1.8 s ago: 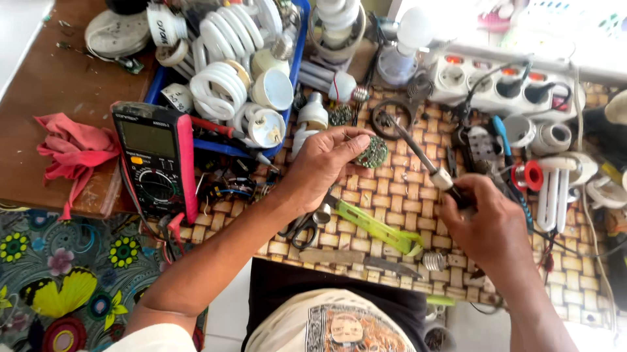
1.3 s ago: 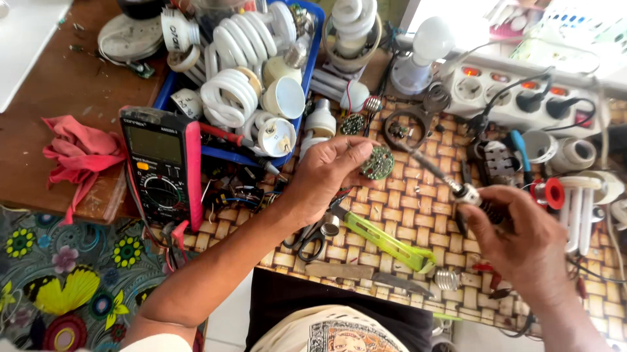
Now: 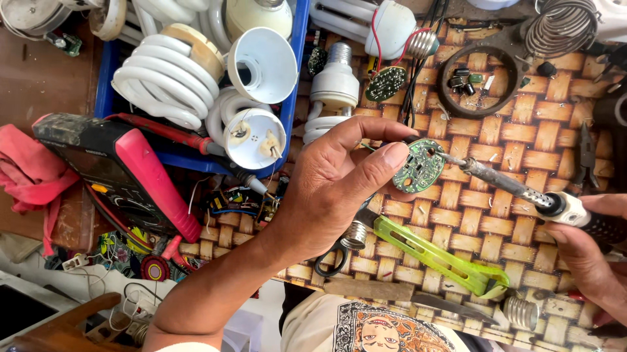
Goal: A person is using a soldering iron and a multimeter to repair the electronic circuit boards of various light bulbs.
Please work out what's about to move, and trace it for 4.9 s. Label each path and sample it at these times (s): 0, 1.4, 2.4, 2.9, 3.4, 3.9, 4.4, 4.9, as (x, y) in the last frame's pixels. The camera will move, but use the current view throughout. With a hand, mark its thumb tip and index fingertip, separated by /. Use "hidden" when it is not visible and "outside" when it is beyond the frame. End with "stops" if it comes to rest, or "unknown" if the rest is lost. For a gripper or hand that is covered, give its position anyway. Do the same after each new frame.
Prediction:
round green circuit board: (418, 165) (424, 169) (419, 174) (422, 177) (417, 181) (418, 178) (426, 181) (424, 175)
soldering iron: (565, 209) (558, 209) (559, 215) (555, 216) (552, 219) (553, 218) (573, 225) (551, 218)
left hand: (398, 153)/(411, 138) (405, 157)/(418, 139) (398, 170)/(414, 149) (402, 170)/(418, 149) (404, 178)/(419, 157) (408, 182)/(426, 157) (412, 190)/(433, 159) (398, 176)/(412, 147)
right hand: (555, 229)/(585, 200) (552, 238)/(580, 200) (553, 251)/(589, 206) (553, 245)/(585, 206) (551, 248)/(577, 208) (559, 242)/(574, 205) (563, 259)/(586, 209) (547, 249)/(571, 206)

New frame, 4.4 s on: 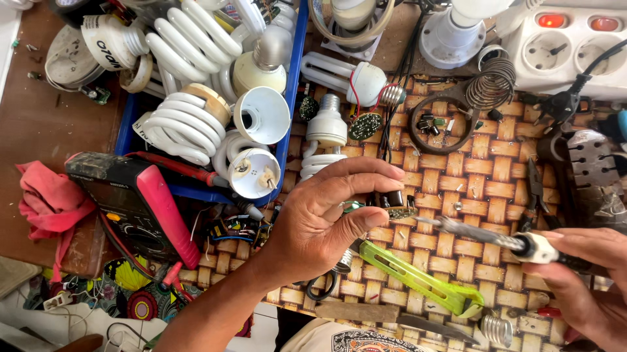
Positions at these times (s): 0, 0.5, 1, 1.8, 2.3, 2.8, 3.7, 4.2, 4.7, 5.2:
round green circuit board: (396, 207) (396, 202) (397, 201) (396, 201) (397, 204) (400, 202) (400, 202) (396, 205) (398, 207) (396, 193)
soldering iron: (535, 247) (516, 241) (512, 238) (504, 240) (506, 243) (517, 240) (521, 236) (524, 234) (516, 244) (527, 245)
left hand: (384, 214)/(400, 190) (375, 204)/(386, 180) (377, 206)/(384, 178) (378, 203)/(388, 177) (379, 207)/(388, 180) (384, 206)/(392, 176) (388, 208)/(395, 175) (386, 212)/(394, 178) (382, 211)/(393, 181) (385, 214)/(390, 176)
right hand: (530, 279)/(545, 232) (515, 269)/(531, 230) (512, 264)/(529, 226) (506, 263)/(518, 231) (507, 268)/(514, 235) (513, 267)/(524, 235) unknown

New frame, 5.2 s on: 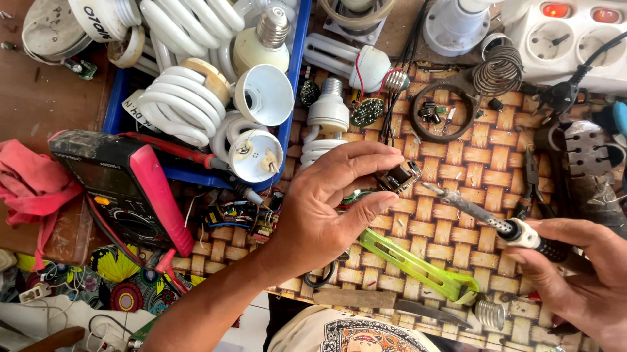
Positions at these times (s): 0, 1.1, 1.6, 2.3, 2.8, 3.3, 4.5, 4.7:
round green circuit board: (402, 179) (405, 192) (405, 188) (403, 191) (408, 189) (402, 186) (394, 194) (389, 196)
soldering iron: (521, 234) (509, 236) (506, 233) (520, 225) (526, 223) (529, 224) (525, 234) (516, 239)
left hand: (390, 200)/(397, 162) (390, 198)/(400, 170) (395, 204)/(398, 170) (381, 194)/(397, 164) (386, 204)/(387, 171) (381, 200)/(396, 157) (397, 213)/(394, 158) (397, 209)/(407, 169)
right hand: (521, 264)/(536, 219) (506, 261)/(522, 226) (507, 265)/(523, 224) (517, 257)/(537, 215) (520, 247)/(540, 216) (533, 243)/(535, 217) (521, 260)/(530, 221) (510, 267)/(519, 227)

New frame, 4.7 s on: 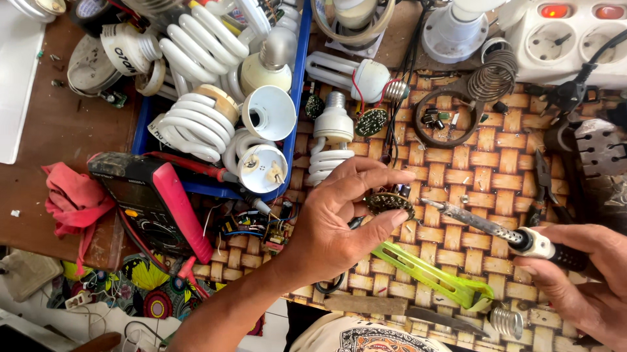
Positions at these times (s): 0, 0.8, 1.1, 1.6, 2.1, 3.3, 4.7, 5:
round green circuit board: (391, 202) (388, 205) (389, 205) (388, 206) (389, 202) (388, 203) (428, 137) (448, 136)
soldering iron: (533, 243) (522, 241) (524, 243) (525, 243) (530, 241) (525, 240) (587, 165) (607, 166)
left hand: (399, 214)/(407, 175) (398, 214)/(404, 179) (401, 215)/(404, 184) (400, 215)/(405, 188) (400, 214)/(405, 185) (400, 215)/(404, 188) (435, 150)/(445, 115) (453, 149)/(468, 116)
right hand: (528, 272)/(536, 230) (519, 271)/(528, 227) (519, 272)/(529, 231) (517, 270)/(533, 234) (525, 267)/(533, 228) (520, 273)/(541, 228) (573, 178)/(587, 145) (590, 177)/(607, 149)

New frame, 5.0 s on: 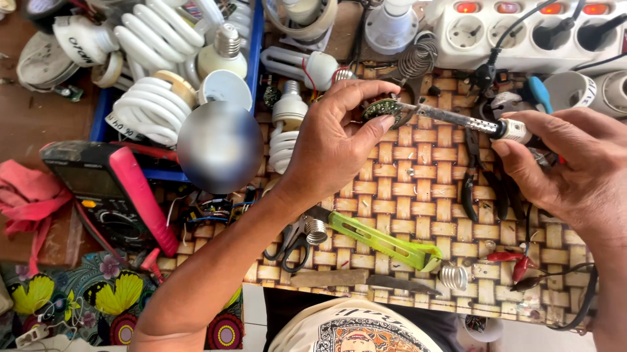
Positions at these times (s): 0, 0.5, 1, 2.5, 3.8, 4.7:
round green circuit board: (382, 110) (375, 121) (373, 126) (374, 127) (375, 126) (376, 116)
soldering iron: (513, 131) (509, 137) (503, 139) (504, 145) (510, 146) (513, 142)
left hand: (388, 120)/(397, 91) (381, 132)/(389, 102) (380, 138)/(390, 110) (378, 135)/(383, 109) (383, 135)/(382, 105) (368, 128)/(374, 92)
right hand: (502, 140)/(512, 117) (492, 149)/(504, 125) (491, 143)/(504, 124) (489, 154)/(500, 130) (493, 155)/(506, 134) (499, 152)/(508, 133)

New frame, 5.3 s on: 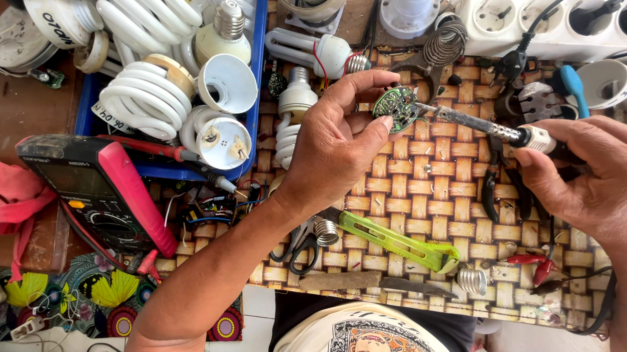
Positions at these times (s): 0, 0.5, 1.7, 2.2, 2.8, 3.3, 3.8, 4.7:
round green circuit board: (396, 108) (399, 107) (398, 108) (394, 105) (355, 76) (356, 82) (396, 106) (526, 152)
soldering iron: (534, 140) (530, 143) (529, 148) (530, 148) (484, 165) (452, 184) (428, 193) (428, 193)
left hand: (388, 122)/(396, 83) (390, 119)/(393, 86) (388, 114)/(397, 85) (385, 112)/(395, 82) (355, 92)/(354, 52) (379, 103)/(354, 56) (400, 124)/(391, 81) (515, 142)/(514, 149)
right hand: (519, 151)/(529, 133) (514, 154)/(524, 136) (511, 159)/(532, 139) (511, 158)/(534, 141) (488, 185)/(503, 154) (451, 203)/(469, 199) (454, 197)/(464, 169) outside

